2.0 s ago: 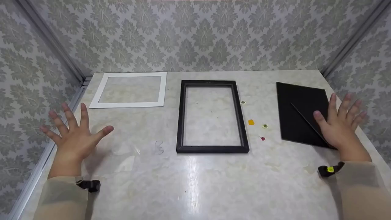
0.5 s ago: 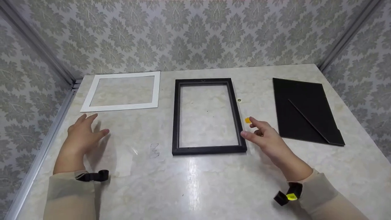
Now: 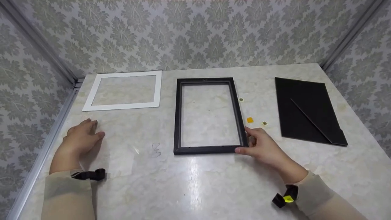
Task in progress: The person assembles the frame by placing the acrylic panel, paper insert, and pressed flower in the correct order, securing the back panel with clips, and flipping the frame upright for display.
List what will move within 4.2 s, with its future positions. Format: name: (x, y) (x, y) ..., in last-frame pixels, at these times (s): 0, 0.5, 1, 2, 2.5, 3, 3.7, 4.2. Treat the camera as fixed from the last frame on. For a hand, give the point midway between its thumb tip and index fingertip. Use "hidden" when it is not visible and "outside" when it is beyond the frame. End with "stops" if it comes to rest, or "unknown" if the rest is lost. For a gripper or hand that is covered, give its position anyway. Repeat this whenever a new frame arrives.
clear acrylic panel: (108, 149) (108, 147) (116, 132) (118, 78) (166, 112) (196, 111) (204, 113) (207, 114)
left hand: (98, 125) (98, 136) (71, 124) (88, 100) (130, 105) (160, 120) (174, 123) (176, 123)

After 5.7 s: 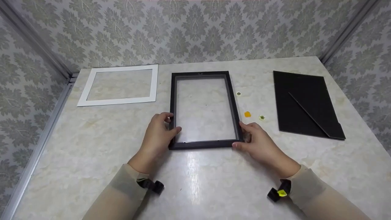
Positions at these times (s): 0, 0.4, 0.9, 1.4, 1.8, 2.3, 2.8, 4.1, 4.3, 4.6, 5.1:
white paper mat insert: (120, 85) (120, 85) (120, 85) (120, 85) (120, 84) (116, 85) (111, 80) (132, 72) (145, 81) (166, 89) (187, 95)
left hand: (174, 120) (172, 120) (153, 109) (93, 100) (90, 105) (81, 100) (78, 91) (80, 77) (95, 77) (119, 78) (146, 75)

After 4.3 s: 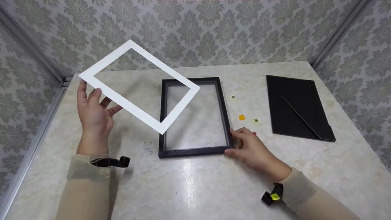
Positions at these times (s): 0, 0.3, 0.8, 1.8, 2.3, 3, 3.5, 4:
white paper mat insert: (141, 85) (162, 93) (183, 99) (185, 108) (194, 112) stops
left hand: (90, 81) (115, 82) (141, 79) (153, 82) (164, 91) (163, 98) (160, 108) (160, 110)
right hand: (224, 138) (224, 138) (224, 138) (224, 138) (224, 138) (224, 137) (224, 138) (250, 114)

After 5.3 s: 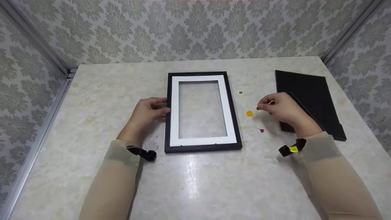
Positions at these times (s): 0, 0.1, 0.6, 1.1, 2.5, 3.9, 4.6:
white pressed flower: (258, 109) (253, 105) (217, 90) (207, 90) stops
right hand: (253, 106) (249, 102) (216, 88) (204, 87) (256, 110) (257, 128) (226, 110)

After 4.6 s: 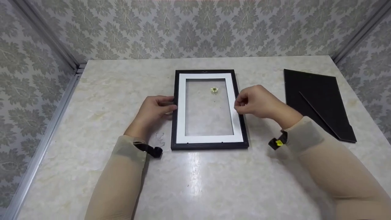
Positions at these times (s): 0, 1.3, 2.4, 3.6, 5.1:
orange pressed flower: (256, 112) (256, 112) (256, 112) (256, 111) (218, 106)
right hand: (233, 108) (196, 97) (255, 105) (253, 110) (222, 98)

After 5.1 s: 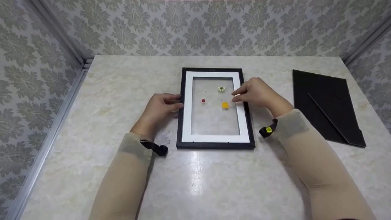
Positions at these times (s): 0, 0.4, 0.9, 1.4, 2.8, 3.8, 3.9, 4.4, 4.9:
white pressed flower: hidden hidden (256, 92) (255, 92) (219, 86) (205, 92) stops
right hand: (228, 97) (244, 86) (251, 91) (252, 91) (216, 85) (203, 86) (207, 82) (250, 85) (290, 88)

